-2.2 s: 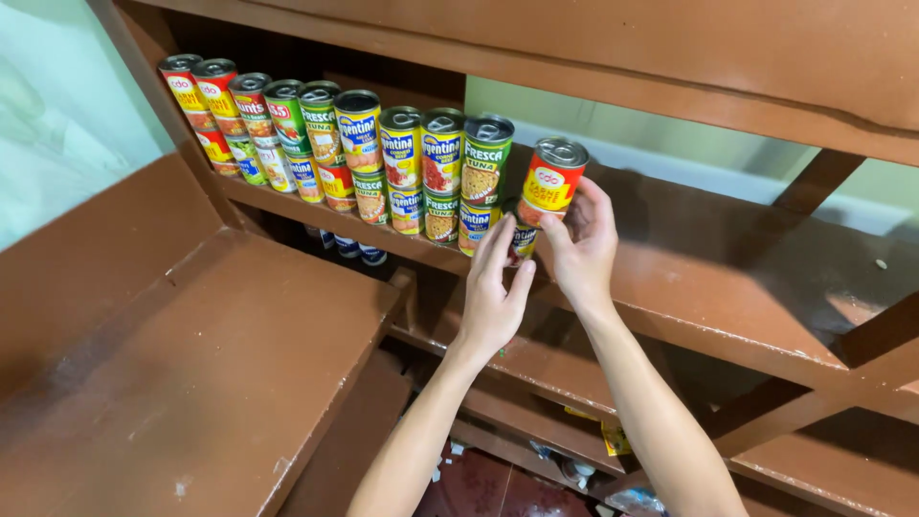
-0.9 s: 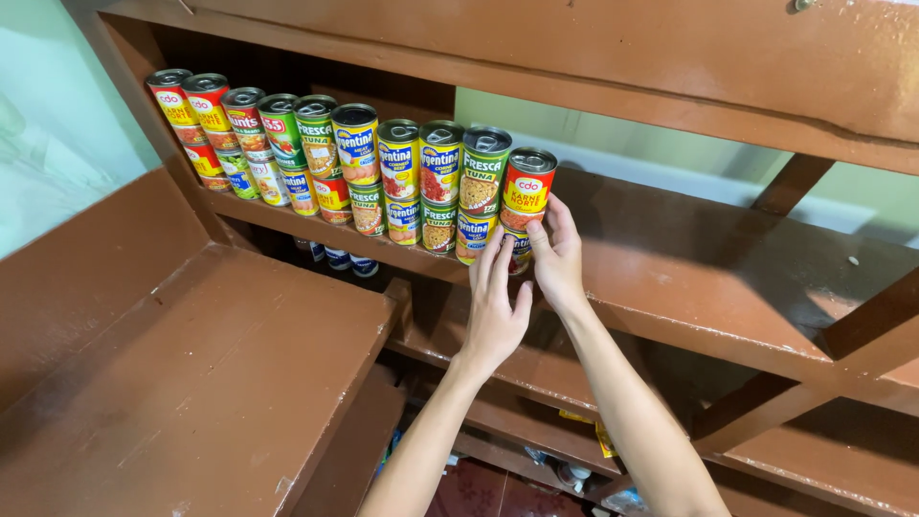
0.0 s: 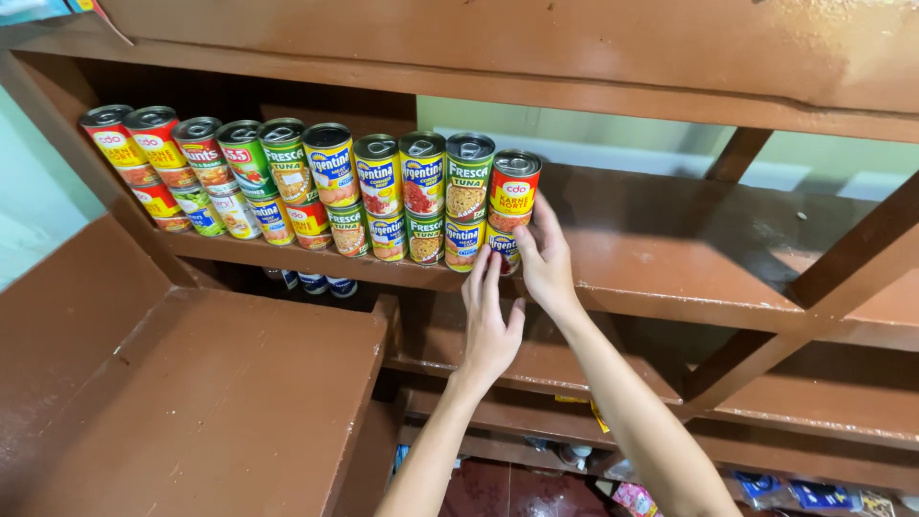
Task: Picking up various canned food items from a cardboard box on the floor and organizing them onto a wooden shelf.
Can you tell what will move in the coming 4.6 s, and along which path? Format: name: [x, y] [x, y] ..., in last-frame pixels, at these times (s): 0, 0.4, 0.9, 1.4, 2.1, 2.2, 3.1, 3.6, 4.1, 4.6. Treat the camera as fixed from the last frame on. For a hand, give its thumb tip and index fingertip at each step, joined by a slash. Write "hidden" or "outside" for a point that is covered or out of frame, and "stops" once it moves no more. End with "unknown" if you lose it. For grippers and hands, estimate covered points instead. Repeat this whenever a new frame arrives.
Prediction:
red and yellow CDO Karne Norte can: [513, 191] [664, 214] stops
left hand: [520, 303]/[495, 254] [451, 318]/[448, 299] [376, 391]/[379, 380] outside outside outside outside outside outside outside
right hand: [518, 228]/[533, 194] [470, 316]/[470, 309] [414, 371]/[408, 367] outside outside outside outside outside outside outside

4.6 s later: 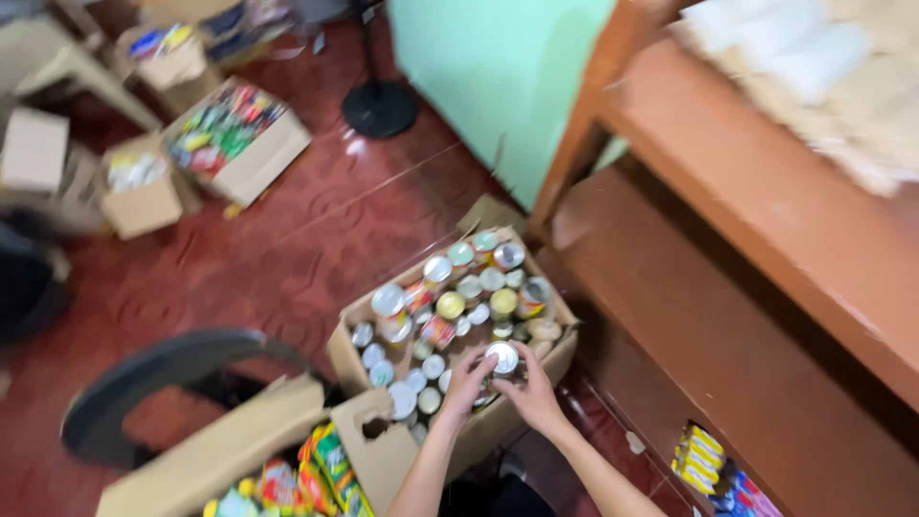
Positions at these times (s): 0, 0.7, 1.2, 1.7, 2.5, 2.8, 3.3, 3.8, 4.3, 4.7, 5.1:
green Fresca tuna can: [501, 360] outside outside outside hidden hidden hidden hidden hidden hidden hidden
left hand: [492, 358]/[493, 348] outside outside outside unknown
right hand: [495, 387]/[508, 347] outside outside outside unknown

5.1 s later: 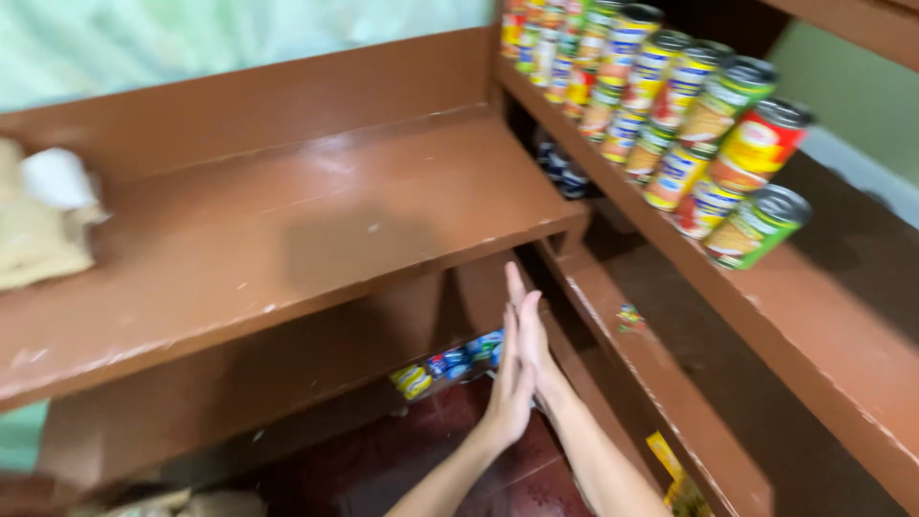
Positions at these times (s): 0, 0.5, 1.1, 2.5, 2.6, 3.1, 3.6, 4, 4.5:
yellow Argentina meat loaf can: hidden hidden outside outside outside outside outside outside [34, 447]
left hand: [529, 361]/[507, 311] [308, 358]/[307, 332] outside outside outside outside outside outside [167, 429]/[101, 404]
right hand: [536, 294]/[513, 267] [327, 423]/[323, 383] outside outside outside outside outside outside [182, 391]/[173, 386]

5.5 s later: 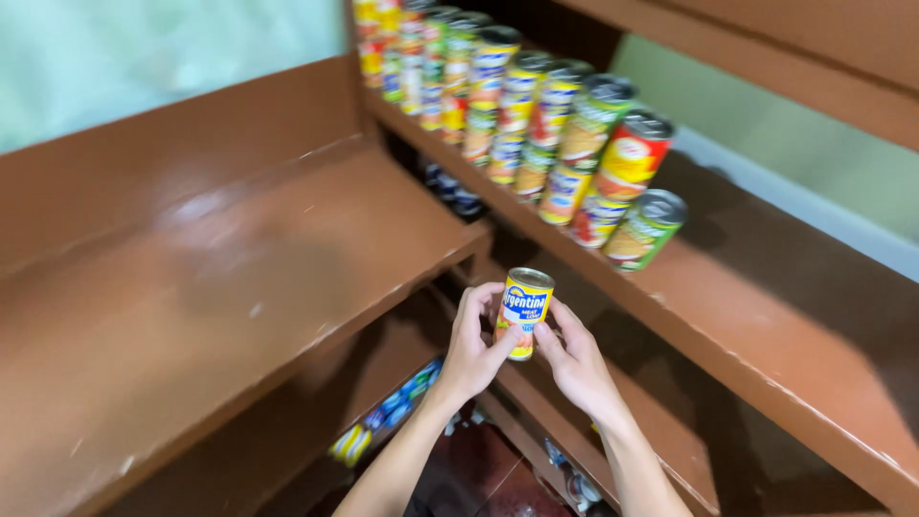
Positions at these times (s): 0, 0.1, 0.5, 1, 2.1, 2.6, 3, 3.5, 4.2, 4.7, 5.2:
yellow Argentina meat loaf can: [523, 313] [551, 311] [626, 297] [680, 246] [664, 186] [663, 186] [663, 185] [660, 189] [658, 192] [661, 191] [666, 191]
left hand: [520, 330]/[503, 290] [548, 327]/[533, 284] [618, 311]/[612, 265] [623, 274]/[635, 236] [614, 265]/[618, 218] [615, 269]/[621, 218] [613, 270]/[619, 221] [609, 272]/[615, 221] [588, 288]/[595, 248] [589, 302]/[596, 262] [532, 331]/[530, 294]
right hand: [534, 327]/[533, 293] [564, 327]/[565, 294] [617, 323]/[636, 283] [640, 280]/[692, 235] [638, 224]/[685, 191] [636, 225]/[683, 190] [637, 226]/[681, 191] [636, 227]/[677, 197] [634, 230]/[671, 203] [629, 235]/[670, 206] [537, 346]/[554, 334]

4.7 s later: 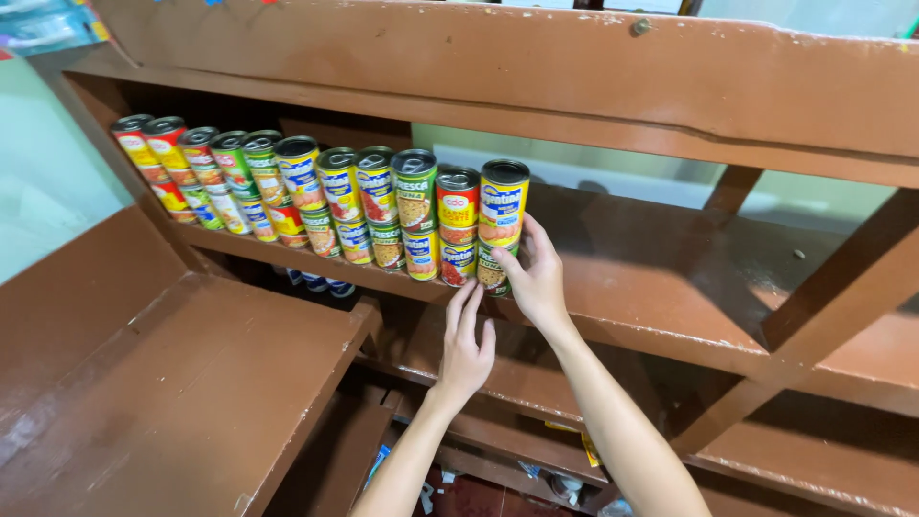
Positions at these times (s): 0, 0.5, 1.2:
left hand: [489, 322]/[478, 285] [452, 371]/[435, 338] outside
right hand: [495, 250]/[516, 213] [461, 386]/[469, 367] outside

